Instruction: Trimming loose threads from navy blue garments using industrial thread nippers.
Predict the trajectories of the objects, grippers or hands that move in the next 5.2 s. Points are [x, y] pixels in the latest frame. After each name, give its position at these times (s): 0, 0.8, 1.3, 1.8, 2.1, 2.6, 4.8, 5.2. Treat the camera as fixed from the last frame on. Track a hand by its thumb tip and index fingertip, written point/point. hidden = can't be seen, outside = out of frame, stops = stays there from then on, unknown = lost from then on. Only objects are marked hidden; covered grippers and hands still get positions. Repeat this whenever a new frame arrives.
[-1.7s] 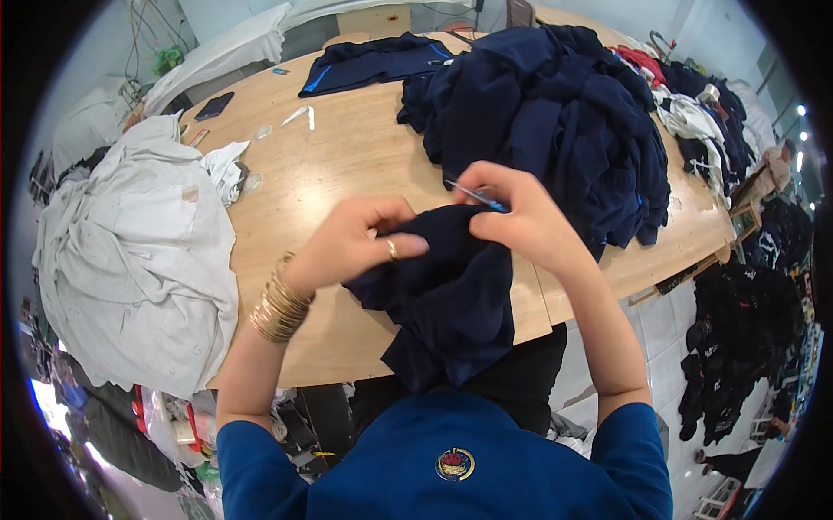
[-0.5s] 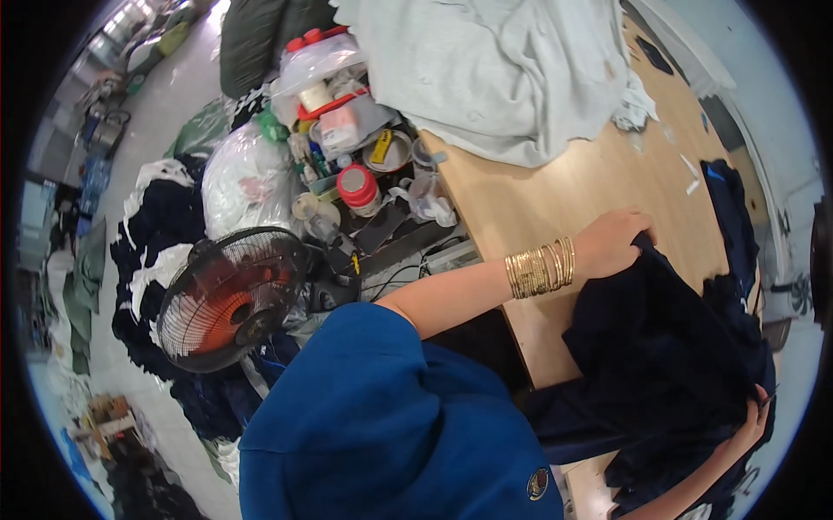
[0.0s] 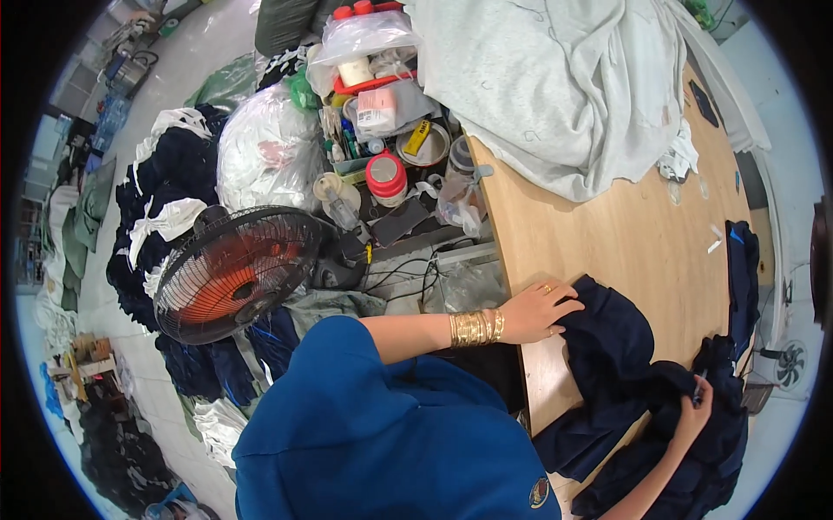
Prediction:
navy garment with light blue trim: [609, 364] [600, 364] [606, 366] [599, 356] [599, 356] [599, 356] [685, 344] [620, 334]
blue-handled thread nippers: [699, 390] [628, 310] [566, 282] [634, 392] [599, 444] [556, 452] [604, 485] [589, 489]
left hand: [562, 329]/[580, 306] [548, 299]/[558, 283] [486, 225]/[490, 207] [664, 212]/[671, 166] [714, 163]/[707, 122] [710, 157]/[703, 116] [804, 214]/[804, 202] [616, 205]/[620, 200]
right hand: [686, 395]/[697, 379] [626, 309]/[628, 293] [567, 280]/[576, 263] [635, 371]/[634, 367] [605, 426]/[606, 425] [559, 443]/[566, 439] [615, 464]/[618, 467] [590, 472]/[590, 471]

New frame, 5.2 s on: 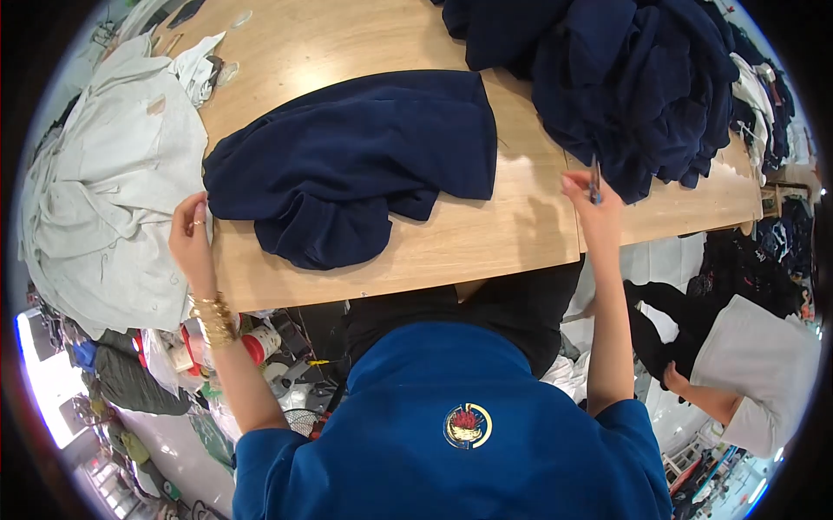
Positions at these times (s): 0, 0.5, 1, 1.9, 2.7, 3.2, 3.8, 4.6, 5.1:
navy garment with light blue trim: [351, 156] [351, 156] [351, 156] [355, 178] [343, 152] [341, 146] [340, 149] [340, 166] [340, 166]
blue-handled thread nippers: [595, 182] [533, 148] [518, 156] [537, 244] [546, 197] [516, 186] [512, 184] [583, 197] [604, 194]
left hand: [201, 205]/[199, 194] [480, 170]/[476, 146] [440, 156]/[438, 155] [435, 204]/[447, 208] [487, 157]/[485, 154] [488, 153]/[485, 151] [487, 157]/[485, 155] [504, 282]/[516, 275] [561, 251]/[556, 158]
right hand: [563, 181]/[567, 176] [508, 153]/[510, 143] [504, 159]/[512, 160] [511, 239]/[515, 236] [521, 198]/[544, 182] [500, 188]/[519, 182] [497, 186]/[515, 180] [562, 193]/[572, 191] [586, 190]/[591, 187]

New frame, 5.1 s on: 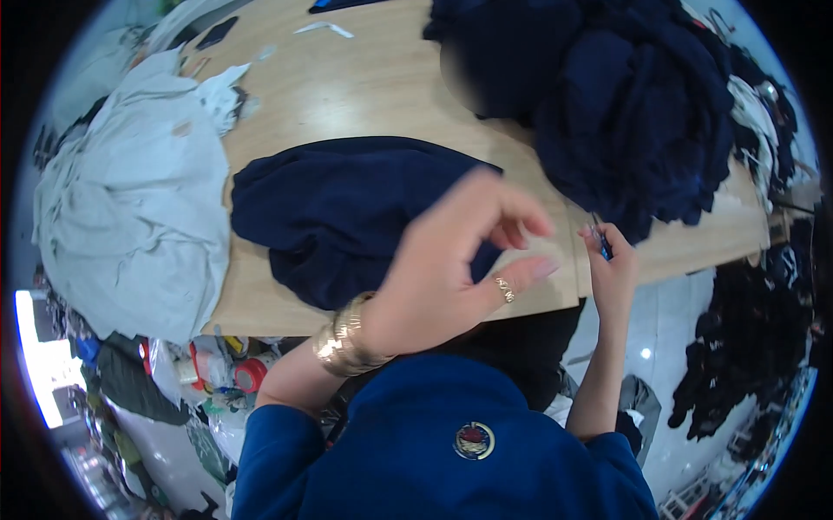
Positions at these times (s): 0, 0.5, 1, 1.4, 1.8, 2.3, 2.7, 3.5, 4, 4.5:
navy garment with light blue trim: [351, 214] [352, 225] [323, 229] [319, 229] [323, 228] [330, 232] [331, 235] [337, 235] [356, 241] [355, 245]
blue-handled thread nippers: [601, 240] [531, 258] [455, 226] [450, 284] [440, 298] [448, 290] [441, 295] [490, 292] [501, 278] [524, 295]
left hand: [542, 301]/[540, 215] [440, 232]/[436, 228] [358, 260]/[375, 247] [375, 258]/[386, 258] [375, 271]/[385, 254] [387, 289]/[387, 277] [388, 305]/[381, 296] [407, 320]/[404, 309] [400, 375]/[396, 374] [432, 277]/[442, 274]
right hand: [583, 237]/[589, 234] [497, 251]/[504, 225] [416, 242]/[429, 244] [423, 267]/[406, 246] [434, 294]/[418, 279] [430, 306]/[447, 275] [427, 306]/[449, 286] [448, 293]/[462, 282] [457, 289]/[464, 288] [477, 311]/[480, 308]

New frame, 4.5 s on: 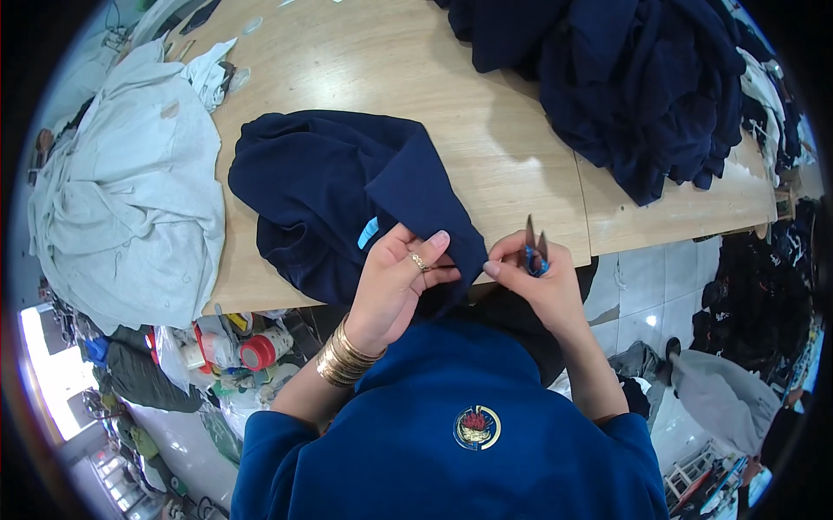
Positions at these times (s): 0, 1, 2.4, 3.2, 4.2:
navy garment with light blue trim: [351, 201] [354, 202] [430, 192] [382, 186] [361, 176]
blue-handled thread nippers: [536, 250] [571, 195] [582, 169] [552, 188] [473, 184]
left hand: [437, 232]/[446, 228] [439, 223]/[434, 173] [385, 127]/[390, 139] [295, 179]/[275, 152] [370, 179]/[393, 177]
right hand: [487, 268]/[490, 265] [529, 193]/[539, 179] [543, 157]/[550, 133] [523, 188]/[517, 182] [432, 196]/[439, 198]

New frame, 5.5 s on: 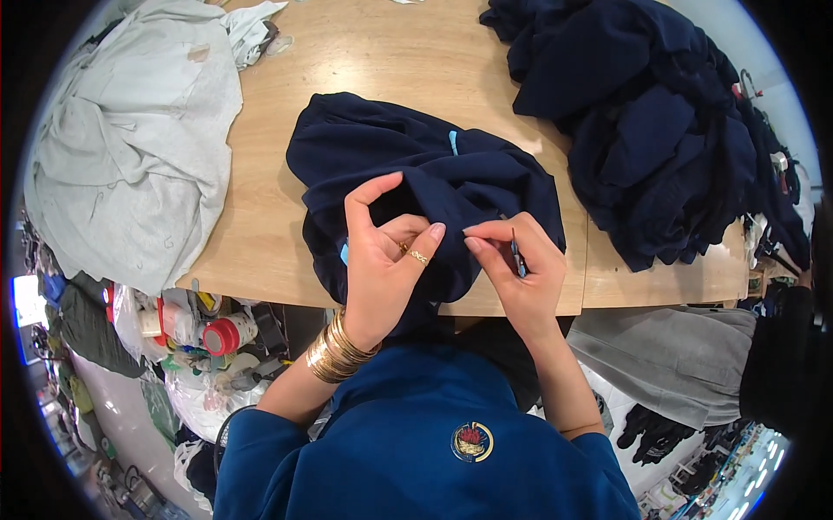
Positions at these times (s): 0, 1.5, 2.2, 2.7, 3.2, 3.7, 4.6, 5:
navy garment with light blue trim: [423, 188] [425, 196] [429, 195] [411, 186] [407, 193] [416, 197] [443, 208] [469, 218]
blue-handled thread nippers: [517, 253] [482, 259] [477, 262] [479, 257] [584, 225] [580, 225] [571, 260] [579, 282]
left hand: [436, 229]/[395, 180] [437, 250]/[436, 242] [442, 261]/[439, 253] [440, 257]/[437, 253] [469, 333]/[451, 341] unknown
right hand: [472, 244]/[477, 226] [470, 269]/[492, 254] [466, 271]/[488, 259] [460, 268]/[485, 249] [551, 221]/[551, 217] [559, 225]/[560, 219] [544, 266]/[542, 281] [542, 284]/[545, 277]

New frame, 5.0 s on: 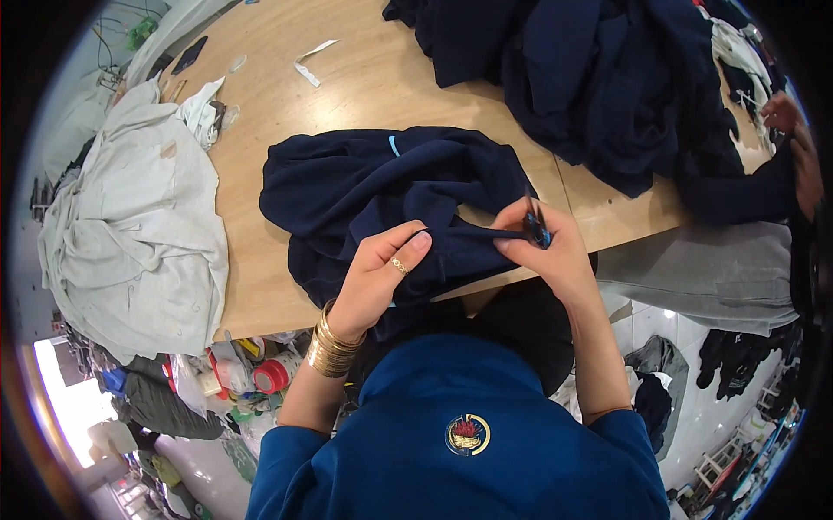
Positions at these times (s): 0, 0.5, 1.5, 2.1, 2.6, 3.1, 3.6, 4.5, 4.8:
navy garment with light blue trim: [391, 205] [382, 204] [382, 202] [384, 201] [376, 208] [376, 210] [378, 205] [370, 194] [371, 219]
blue-handled thread nippers: [538, 226] [521, 254] [488, 254] [483, 257] [492, 258] [481, 262] [490, 258] [383, 262] [505, 218]
left hand: [425, 234]/[434, 248] [430, 237]/[438, 247] [438, 242]/[449, 247] [437, 245]/[448, 250] [430, 248]/[437, 250] [433, 254]/[436, 258] [420, 256]/[426, 250] [249, 196]/[267, 165] [297, 197]/[292, 176]
right hand: [493, 242]/[497, 234] [487, 247]/[505, 222] [472, 269]/[497, 242] [467, 271]/[495, 249] [473, 271]/[493, 247] [469, 275]/[491, 252] [451, 264]/[464, 234] [394, 259]/[390, 236] [481, 227]/[486, 209]

